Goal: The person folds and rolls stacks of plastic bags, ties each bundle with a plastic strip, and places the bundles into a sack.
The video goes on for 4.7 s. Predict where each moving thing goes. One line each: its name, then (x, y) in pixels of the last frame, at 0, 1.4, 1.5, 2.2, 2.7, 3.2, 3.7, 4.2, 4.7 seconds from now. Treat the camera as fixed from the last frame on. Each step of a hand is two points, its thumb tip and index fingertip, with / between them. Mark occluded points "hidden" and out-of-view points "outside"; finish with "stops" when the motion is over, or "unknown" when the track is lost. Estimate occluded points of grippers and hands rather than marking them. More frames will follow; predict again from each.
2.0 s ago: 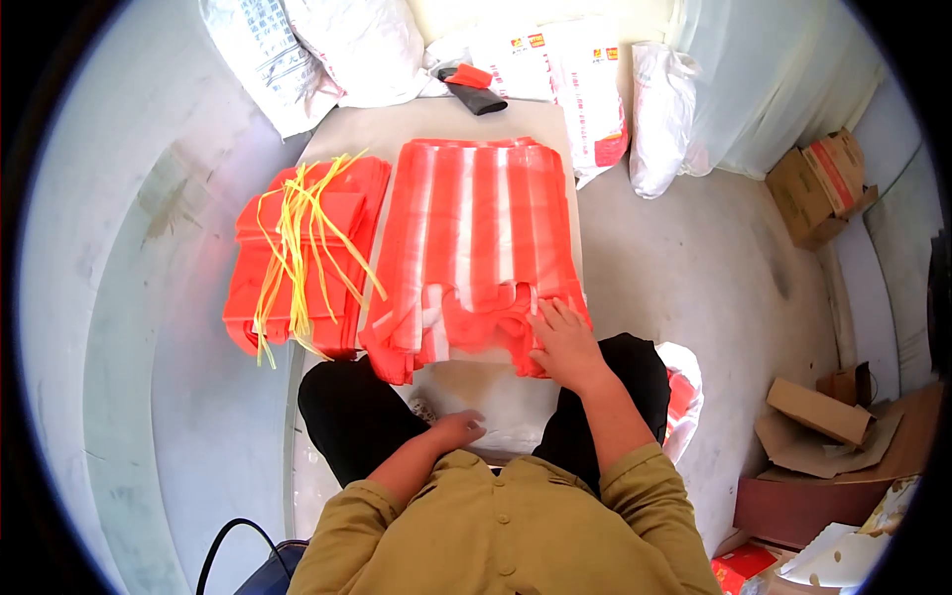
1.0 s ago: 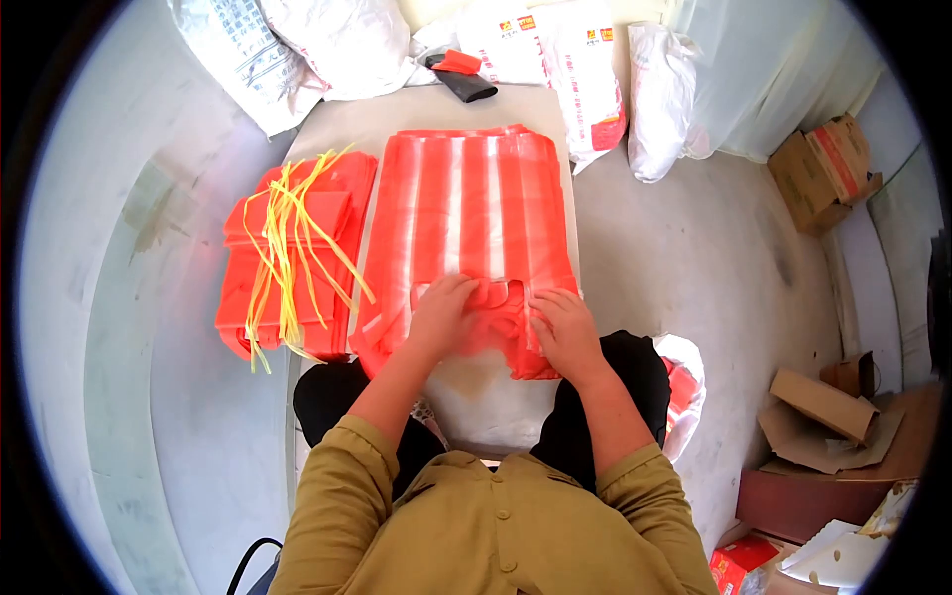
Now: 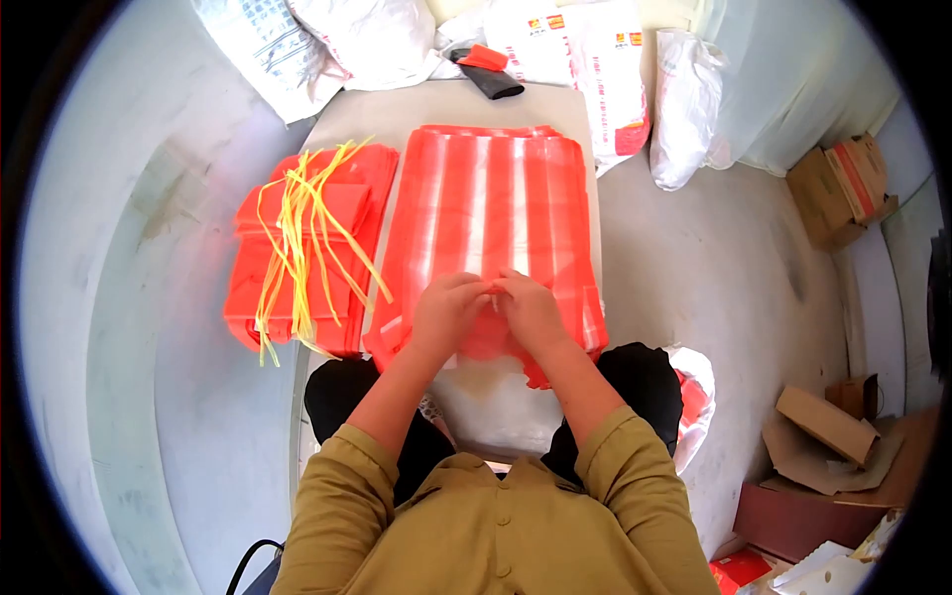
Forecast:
left hand: (481, 297)/(485, 285) (409, 292)/(430, 289) (411, 294)/(435, 291) (451, 337)/(443, 330) (444, 335)/(447, 339) (427, 342)/(438, 335) (429, 337)/(441, 331) (434, 346)/(447, 347) (421, 353)/(432, 357)
right hand: (502, 293)/(499, 273) (528, 274)/(521, 262) (527, 275)/(520, 262) (523, 283)/(516, 273) (523, 285)/(516, 273) (524, 285)/(517, 273) (523, 286)/(515, 276) (522, 290)/(515, 277) (526, 302)/(522, 288)

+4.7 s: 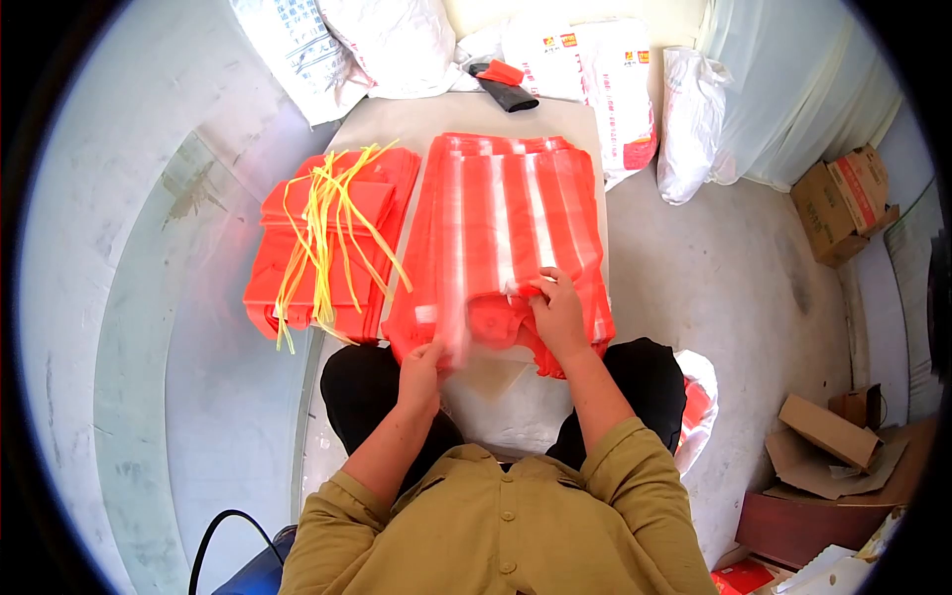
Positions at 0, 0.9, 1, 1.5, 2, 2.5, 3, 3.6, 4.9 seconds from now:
left hand: (437, 338)/(447, 343) (438, 348)/(451, 356) (439, 348)/(450, 357) (456, 355)/(455, 357) (452, 355)/(458, 355) (422, 357)/(423, 357) (441, 358)/(440, 357) (441, 370)/(442, 367) (504, 300)/(489, 296)
right hand: (537, 293)/(534, 281) (541, 307)/(534, 295) (542, 307)/(535, 295) (541, 310)/(534, 297) (541, 304)/(537, 297) (533, 335)/(526, 332) (523, 309)/(514, 287) (501, 280)/(499, 250) (527, 340)/(527, 338)

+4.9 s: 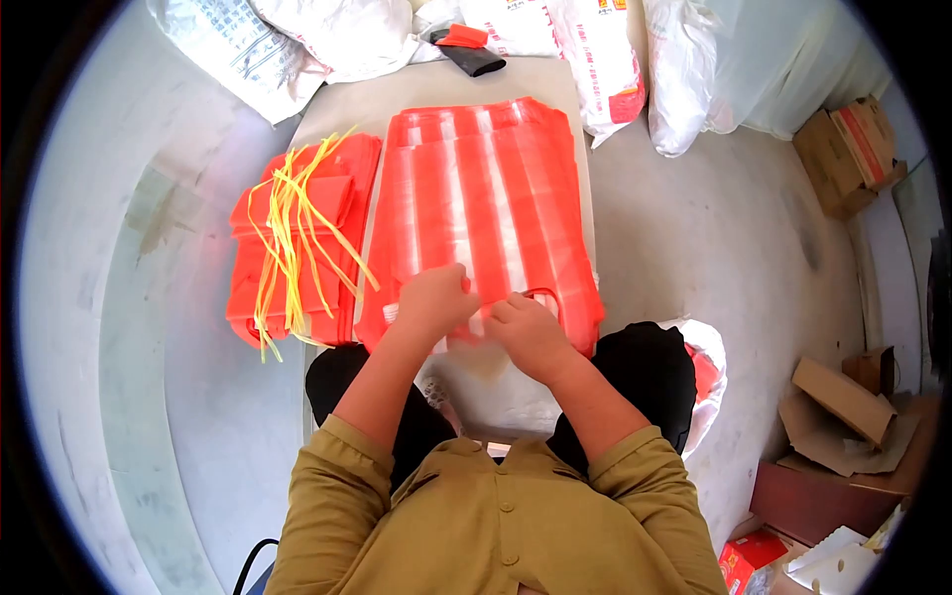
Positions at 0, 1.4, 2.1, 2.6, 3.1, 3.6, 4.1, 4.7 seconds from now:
thin bunch of red and white striped plastic bags: (482, 226) (484, 213) (486, 219) (472, 213) stops
left hand: (471, 293)/(457, 289) (458, 285)/(467, 288) (471, 305)/(478, 295) (471, 320)/(481, 307) (474, 325)/(486, 310) (475, 296)/(473, 291) (470, 280)/(464, 274) (464, 291)/(473, 269)
right hand: (501, 336)/(500, 334) (570, 258)/(575, 232) (573, 313)/(556, 305) (494, 255)/(487, 266) (491, 272)/(477, 258) (487, 264)/(475, 252) (507, 300)/(490, 284) (508, 281)/(495, 270)

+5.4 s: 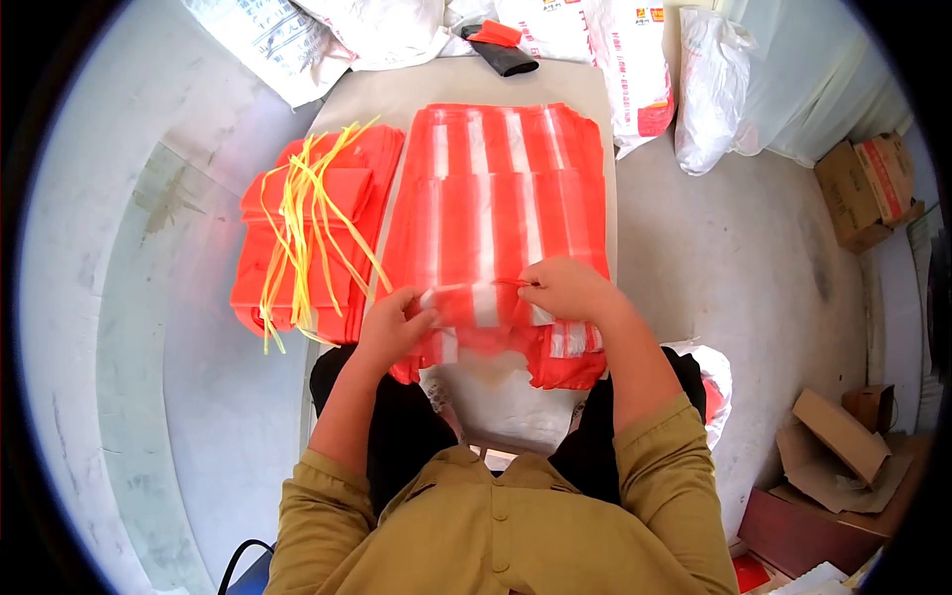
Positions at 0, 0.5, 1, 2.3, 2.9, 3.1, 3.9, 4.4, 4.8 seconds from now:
thin bunch of red and white striped plastic bags: (501, 250) (499, 248) (505, 249) (507, 254) (506, 262) (506, 261) (510, 258) (517, 284) (524, 282)
left hand: (432, 311)/(424, 303) (427, 297)/(417, 299) (419, 305)/(414, 296) (416, 265)/(411, 267) (417, 264)/(410, 268) (418, 264)/(410, 268) (446, 310)/(457, 279) (435, 304)/(442, 290) (496, 307)/(511, 273)
right hand: (524, 290)/(544, 296) (546, 277)/(552, 260) (590, 312)/(584, 296) (595, 259)/(601, 256) (597, 256)/(603, 246) (593, 257)/(601, 250) (582, 304)/(568, 275) (601, 297)/(592, 288) (550, 299)/(543, 272)

